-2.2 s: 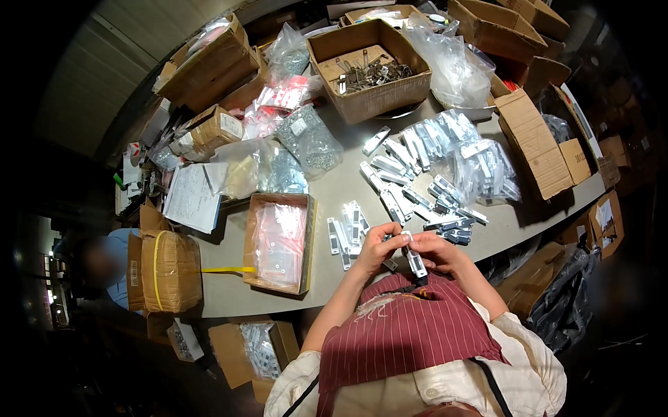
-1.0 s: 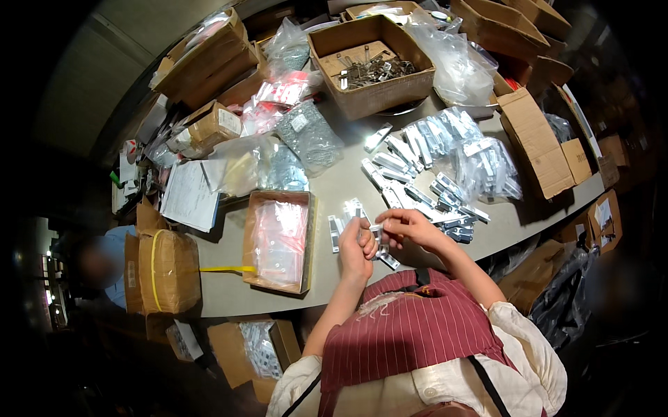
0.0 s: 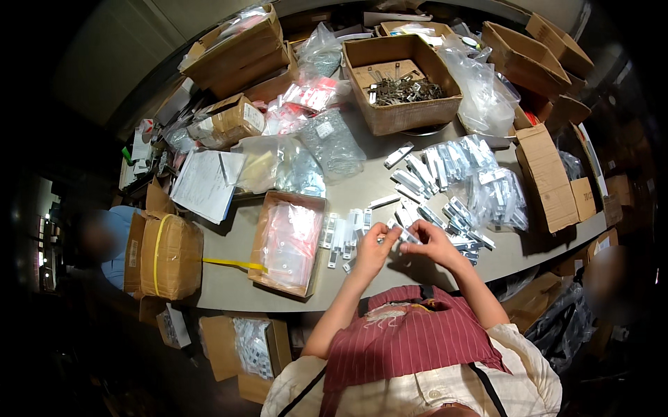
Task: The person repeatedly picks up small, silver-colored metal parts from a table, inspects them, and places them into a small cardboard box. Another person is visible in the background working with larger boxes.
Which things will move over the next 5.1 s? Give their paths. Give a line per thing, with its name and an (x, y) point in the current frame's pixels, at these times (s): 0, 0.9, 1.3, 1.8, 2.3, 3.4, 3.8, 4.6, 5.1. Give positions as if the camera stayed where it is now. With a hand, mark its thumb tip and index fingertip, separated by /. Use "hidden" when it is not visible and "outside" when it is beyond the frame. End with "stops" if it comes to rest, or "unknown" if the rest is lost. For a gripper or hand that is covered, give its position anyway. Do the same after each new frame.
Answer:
silver metal bar part: (404, 234) (428, 245) (410, 253) (377, 269) hidden hidden hidden hidden hidden
silver metal bar part: (384, 200) (384, 200) (384, 200) (379, 198) (393, 237) (388, 240) (381, 238) (369, 239) (369, 239)
left hand: (393, 229)/(393, 236) (405, 251)/(408, 257) (415, 260)/(407, 273) (384, 265)/(395, 261) (375, 229)/(378, 243) (389, 245)/(390, 257) (384, 244)/(386, 253) (371, 264)/(372, 274) (395, 255)/(397, 270)
right hand: (404, 246)/(411, 238) (429, 231)/(424, 241) (409, 238)/(410, 247) (384, 199)/(382, 190) (392, 228)/(392, 240) (391, 236)/(388, 241) (384, 233)/(382, 237) (435, 246)/(436, 231) (437, 222)/(433, 232)

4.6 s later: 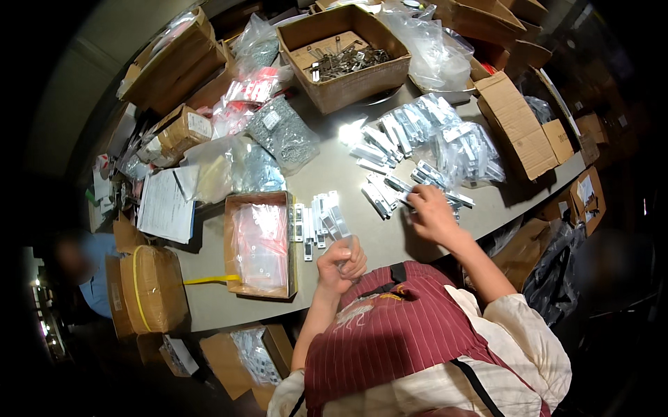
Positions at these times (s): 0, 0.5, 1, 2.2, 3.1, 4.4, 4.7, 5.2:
silver metal bar part: hidden (406, 202) (382, 230) (349, 213) (354, 224) hidden (347, 216) (347, 216)
silver metal bar part: hidden hidden hidden hidden hidden (433, 214) (400, 222) (390, 242)
left hand: (345, 249)/(349, 260) (369, 234)/(375, 249) (368, 226)/(366, 238) (365, 225)/(368, 239) (162, 190)/(171, 200) (349, 218)/(354, 213) (394, 223)/(390, 223) (375, 233)/(373, 245)
right hand: (410, 216)/(408, 200) (406, 191)/(405, 201) (383, 218)/(380, 229) (354, 203)/(354, 209) (355, 217)/(359, 221) (436, 206)/(438, 197) (397, 231)/(402, 220) (385, 235)/(382, 237)

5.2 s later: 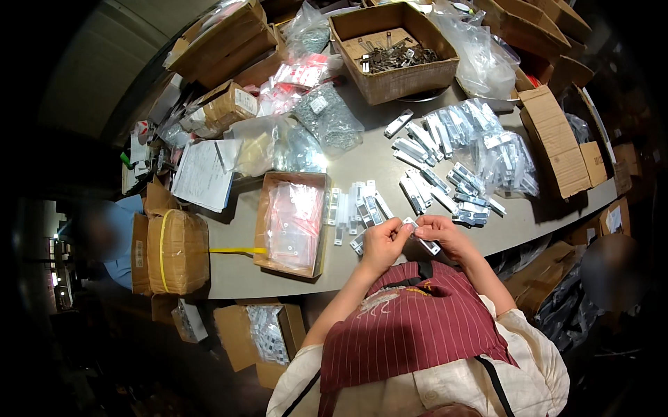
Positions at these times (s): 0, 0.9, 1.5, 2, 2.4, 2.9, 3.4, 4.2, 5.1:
silver metal bar part: (422, 236) (411, 217) (381, 208) (381, 208) (381, 208) (381, 208) hidden hidden hidden
silver metal bar part: hidden hidden (431, 186) (423, 221) (420, 232) (418, 218) (395, 211) (390, 208) (390, 208)
silver metal bar part: hidden hidden hidden hidden hidden hidden hidden (415, 231) (431, 223)
left hand: (408, 226)/(404, 239) (414, 236)/(406, 251) (408, 234)/(413, 233) (404, 212)/(406, 222) (404, 219)/(400, 227) (415, 223)/(417, 240) (405, 235)/(410, 242) (407, 222)/(397, 228) (380, 215)/(387, 228)
right hand: (418, 230)/(414, 232) (415, 216)/(416, 212) (431, 192)/(438, 183) (428, 212)/(418, 218) (416, 223)/(413, 233) (417, 210)/(416, 218) (391, 200)/(392, 189) (411, 240)/(422, 226) (427, 218)/(427, 216)

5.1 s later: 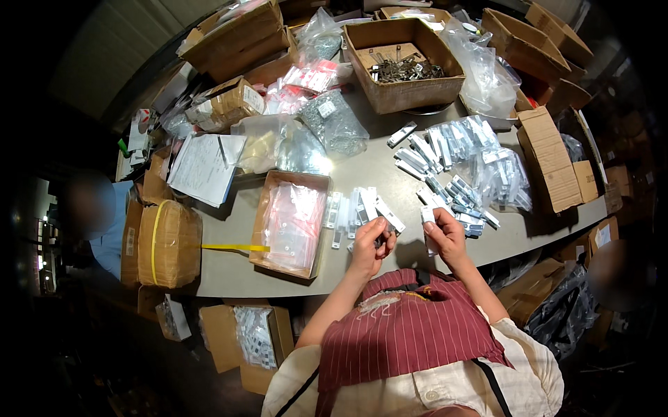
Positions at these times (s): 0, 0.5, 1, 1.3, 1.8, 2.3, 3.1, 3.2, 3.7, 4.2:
silver metal bar part: (429, 230) (414, 233) (430, 223) (420, 224) (421, 236) (419, 233) (430, 214) (420, 214) hidden hidden
silver metal bar part: hidden hidden hidden hidden hidden hidden hidden hidden (424, 201) (414, 228)
left hand: (380, 220)/(386, 234) (399, 227)/(404, 240) (382, 222)/(394, 234) (425, 244)/(410, 254) (425, 259)/(418, 273) (414, 261)/(402, 268) (256, 130)/(256, 138) (262, 124)/(266, 128) (229, 138)/(233, 127) (408, 222)/(398, 228)
right hand: (426, 225)/(425, 223) (408, 241)/(416, 235) (433, 207)/(424, 213) (419, 215)/(416, 220) (417, 225)/(409, 229) (417, 216)/(405, 231) (431, 204)/(425, 211) (419, 207)/(417, 213) (429, 210)/(432, 201) (417, 220)/(407, 229)

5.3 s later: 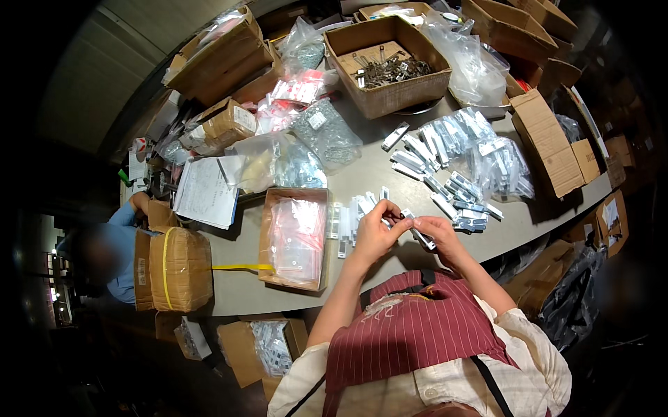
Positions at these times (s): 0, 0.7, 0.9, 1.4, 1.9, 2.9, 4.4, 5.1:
silver metal bar part: (420, 230) (426, 218) (420, 220) (411, 224) (409, 230) (406, 226) (390, 203) hidden
left hand: (410, 221)/(398, 218) (410, 235)/(410, 237) (414, 255)/(411, 249) (416, 240)/(415, 253) (395, 224)/(403, 241) (401, 226)/(407, 236) (353, 229)/(367, 238) (400, 219)/(402, 226)
right hand: (417, 220)/(411, 231) (426, 211)/(422, 214) (419, 219)/(416, 217) (410, 226)/(414, 226) (413, 227)/(406, 223) (409, 221)/(405, 221) (387, 204)/(391, 193) (405, 234)/(413, 221)

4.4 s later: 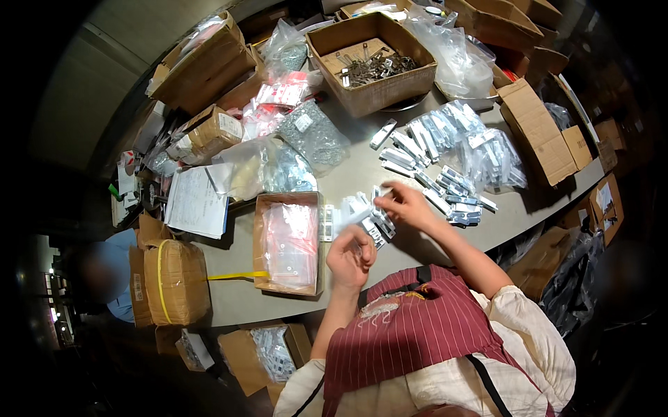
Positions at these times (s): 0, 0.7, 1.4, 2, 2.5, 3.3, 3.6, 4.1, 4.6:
silver metal bar part: hidden (409, 221) (414, 220) (426, 236) (421, 242) (429, 222) (419, 225) (404, 219) (397, 215)
silver metal bar part: hidden (397, 246) (403, 241) hidden hidden (412, 252) stops
left hand: (347, 230)/(361, 239) (394, 217)/(396, 225) (411, 240)/(404, 230) (417, 223)/(406, 227) (408, 228)/(402, 238) (375, 234)/(379, 243) (416, 238)/(420, 255) (419, 247)/(420, 261) (390, 266)/(396, 283)
right hand: (379, 202)/(383, 192) (400, 232)/(406, 218) (418, 215)/(415, 208) (418, 217)/(409, 212) (413, 228)/(403, 224) (426, 202)/(418, 203) (414, 211)/(413, 207) (402, 222)/(406, 214) (392, 207)/(392, 207)

